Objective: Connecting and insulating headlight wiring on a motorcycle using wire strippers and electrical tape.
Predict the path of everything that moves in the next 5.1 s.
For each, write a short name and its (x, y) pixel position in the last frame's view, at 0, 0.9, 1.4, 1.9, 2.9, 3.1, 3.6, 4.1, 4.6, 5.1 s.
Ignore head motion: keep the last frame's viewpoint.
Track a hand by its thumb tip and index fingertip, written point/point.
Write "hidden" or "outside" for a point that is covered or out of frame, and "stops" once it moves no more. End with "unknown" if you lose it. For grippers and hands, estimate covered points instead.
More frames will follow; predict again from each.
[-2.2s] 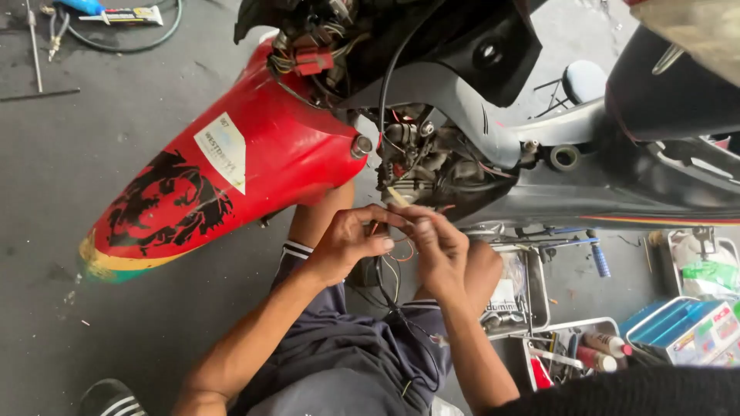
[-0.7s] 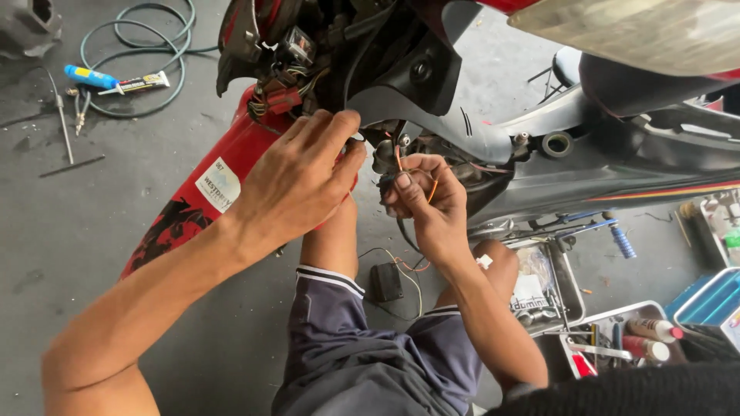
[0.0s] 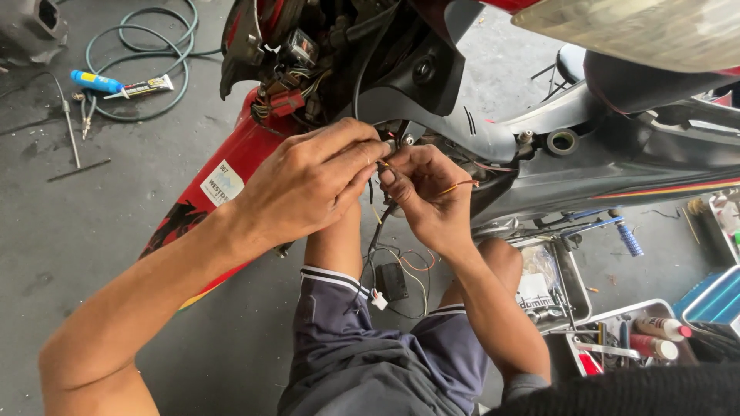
wiring harness with black module and white plug: (388, 208) (407, 222) (417, 220) (418, 208) (404, 230) (411, 226) (392, 231) (416, 226) (426, 227) (413, 226)
black sheathed cable: (358, 83) (367, 86) (369, 87) (370, 86) (374, 88) (372, 86) (371, 86) (369, 84) (365, 85) (360, 81)
left hand: (368, 159)/(385, 146) (374, 159)/(371, 163) (376, 155)/(380, 163) (374, 159)/(388, 159) (384, 165)/(383, 169) (377, 157)/(386, 165) (379, 162)/(386, 165) (384, 153)/(380, 171) (385, 156)/(381, 168) (383, 173)/(387, 166)
right hand: (383, 175)/(392, 170) (388, 160)/(398, 182) (392, 175)/(390, 167) (383, 177)/(392, 177) (399, 177)/(409, 185) (382, 179)/(393, 177) (395, 179)/(401, 193) (394, 172)/(398, 176) (398, 177)/(394, 173) (403, 169)/(405, 164)

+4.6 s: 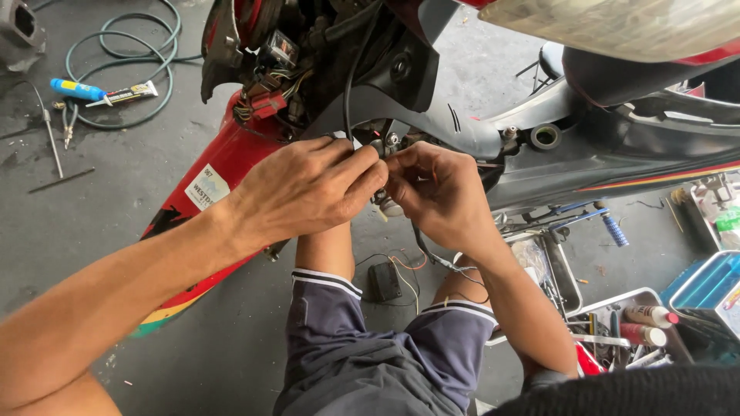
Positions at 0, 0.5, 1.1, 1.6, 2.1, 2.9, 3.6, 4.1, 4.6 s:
wiring harness with black module and white plug: (414, 225) (401, 225) (397, 232) (406, 232) (398, 233) (395, 235) (390, 231) (386, 246) (343, 240)
black sheathed cable: (349, 87) (343, 83) (344, 88) (344, 87) (340, 87) (344, 91) (343, 87) (347, 93) (348, 115)
left hand: (370, 157)/(366, 169) (369, 174)/(373, 167) (365, 165)/(372, 155) (372, 169)/(370, 166) (363, 151)/(377, 161) (364, 168)/(364, 158) (370, 163)/(364, 169) (350, 154)/(369, 173) (357, 189)/(348, 177)
right hand: (384, 177)/(380, 174) (389, 169)/(390, 164) (385, 166)/(406, 186) (383, 178)/(384, 176) (392, 173)/(406, 183) (383, 170)/(412, 187) (388, 179)/(382, 183) (380, 188)/(397, 200) (342, 206)/(339, 196)

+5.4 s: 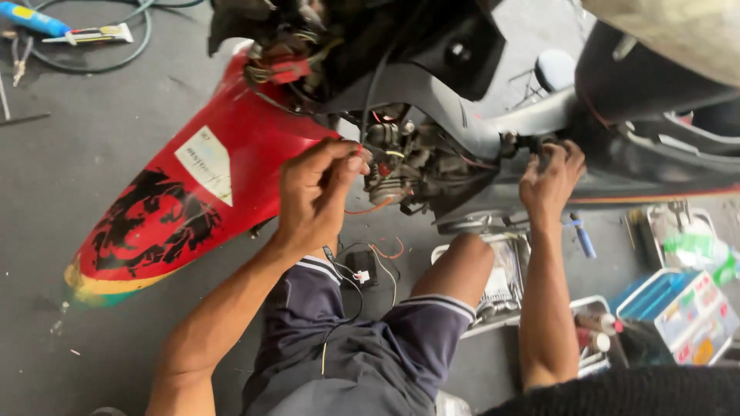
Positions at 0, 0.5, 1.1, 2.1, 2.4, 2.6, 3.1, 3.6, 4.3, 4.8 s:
black electrical tape roll: (548, 148) (377, 184) (363, 174) (366, 161) (376, 163) (376, 162) (319, 147) (370, 164) (329, 137) (366, 176)
wiring harness with black module and white plug: (330, 237) (317, 241) (320, 241) (327, 241) (318, 248) (325, 248) (351, 235) (334, 235) stops
black sheathed cable: (372, 87) (382, 82) (381, 84) (381, 83) (382, 86) (381, 86) (380, 84) (385, 81) (380, 86) (388, 82)
left hand: (357, 155)/(370, 157) (354, 166)/(361, 153) (360, 181)/(353, 163) (347, 169)/(352, 149) (361, 150)/(363, 138) (357, 149)/(361, 140) (359, 167)/(352, 166) (352, 163)/(350, 157) (351, 164)/(352, 162) (360, 170)/(357, 161)
right hand: (532, 156)/(544, 151) (384, 204)/(385, 191) (379, 184)/(380, 174) (370, 165)/(386, 164) (372, 159)/(389, 149) (367, 160)/(379, 142) (357, 145)/(353, 137) (359, 180)/(395, 130) (357, 148)/(363, 149) (396, 209)/(359, 162)

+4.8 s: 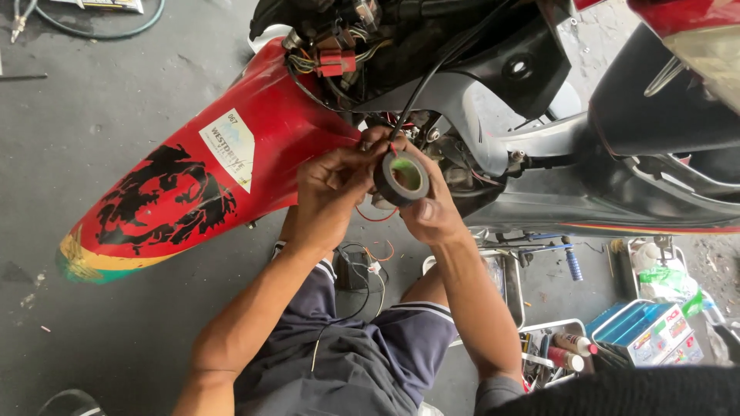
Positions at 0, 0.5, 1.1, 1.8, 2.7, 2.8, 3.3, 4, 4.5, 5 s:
black electrical tape roll: (402, 177) (412, 177) (413, 161) (352, 154) (396, 153) (390, 155) (392, 151) (375, 132) (382, 142) (357, 176)
left hand: (380, 171)/(378, 162) (404, 157)/(393, 139) (391, 148)/(383, 144) (372, 172)/(315, 117) (373, 170)/(338, 121) (374, 171)/(345, 121) (396, 174)/(374, 129) (378, 169)/(381, 163) (378, 167)/(381, 164) (369, 176)/(368, 182)
right hand: (419, 212)/(383, 162) (398, 171)/(404, 168) (395, 163)/(407, 143) (379, 163)/(370, 146) (396, 164)/(399, 158) (395, 169)/(400, 159) (398, 174)/(398, 137) (387, 160)/(389, 152) (394, 159)/(401, 152) (384, 154)/(372, 139)

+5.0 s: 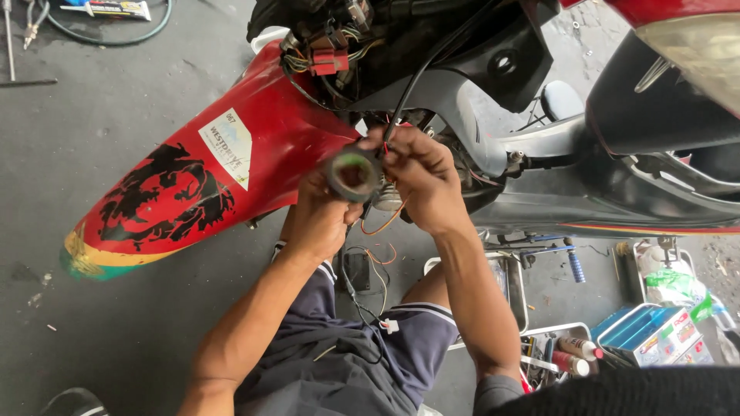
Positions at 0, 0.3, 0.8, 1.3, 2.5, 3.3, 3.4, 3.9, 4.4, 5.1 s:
black electrical tape roll: (353, 174) (386, 182) (375, 138) (368, 134) (400, 163) (364, 131) (358, 130) (402, 170) (403, 161) (417, 188)
wiring harness with black module and white plug: (349, 237) (338, 240) (345, 237) (350, 237) (346, 237) (353, 230) (353, 230) (359, 231) (348, 233) (377, 216)
left hand: (365, 175)/(365, 182) (361, 173)/(366, 163) (369, 174)/(372, 166) (378, 176)/(379, 174) (376, 161)/(383, 162) (378, 161)/(379, 161) (380, 159)/(381, 158) (378, 167)/(381, 169) (388, 152)/(381, 132) (397, 153)/(404, 156)
right hand: (379, 153)/(366, 138) (378, 184)/(395, 139) (378, 166)/(387, 158) (394, 148)/(381, 136) (382, 167)/(405, 158) (381, 147)/(386, 144) (381, 142)/(383, 143) (403, 171)/(387, 168) (406, 173)/(410, 129) (408, 164)/(414, 164)

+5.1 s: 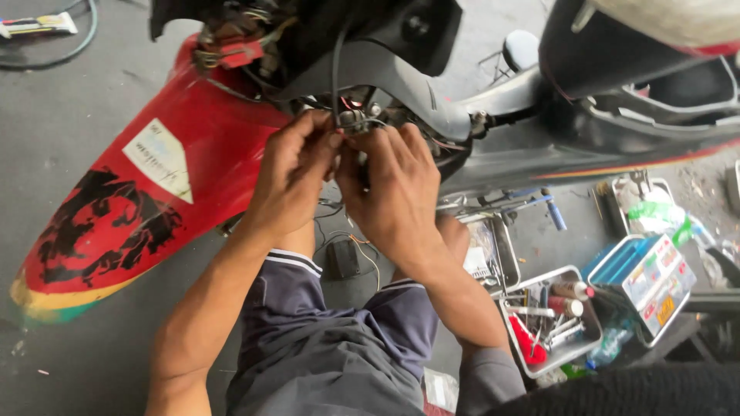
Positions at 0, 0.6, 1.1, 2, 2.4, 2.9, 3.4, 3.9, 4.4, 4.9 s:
black electrical tape roll: (362, 170) hidden hidden (500, 107) stops
wiring harness with black module and white plug: (330, 206) (327, 199) (332, 207) (318, 216) (324, 215) (323, 213) (334, 219) (357, 184) (370, 182) (345, 179)
black sheathed cable: (336, 64) (333, 72) (335, 68) (337, 65) (347, 82) (332, 115) (324, 90) (332, 59) (334, 42) (333, 42)
left hand: (337, 136)/(347, 138) (339, 149)/(326, 143) (327, 138)/(326, 136) (348, 166)/(336, 160) (344, 175)/(334, 166) (335, 177)/(325, 169) (336, 180)/(329, 170) (326, 138)/(345, 132) (325, 116)/(348, 125) (317, 124)/(335, 132)
right hand: (348, 147)/(353, 145) (489, 122)/(483, 119) (489, 124)/(496, 100) (340, 143)/(344, 142) (374, 148)/(369, 161) (393, 224)/(397, 214) (362, 171)/(349, 159) (384, 180)/(375, 175) (371, 147)/(365, 138) (365, 147)/(360, 143)

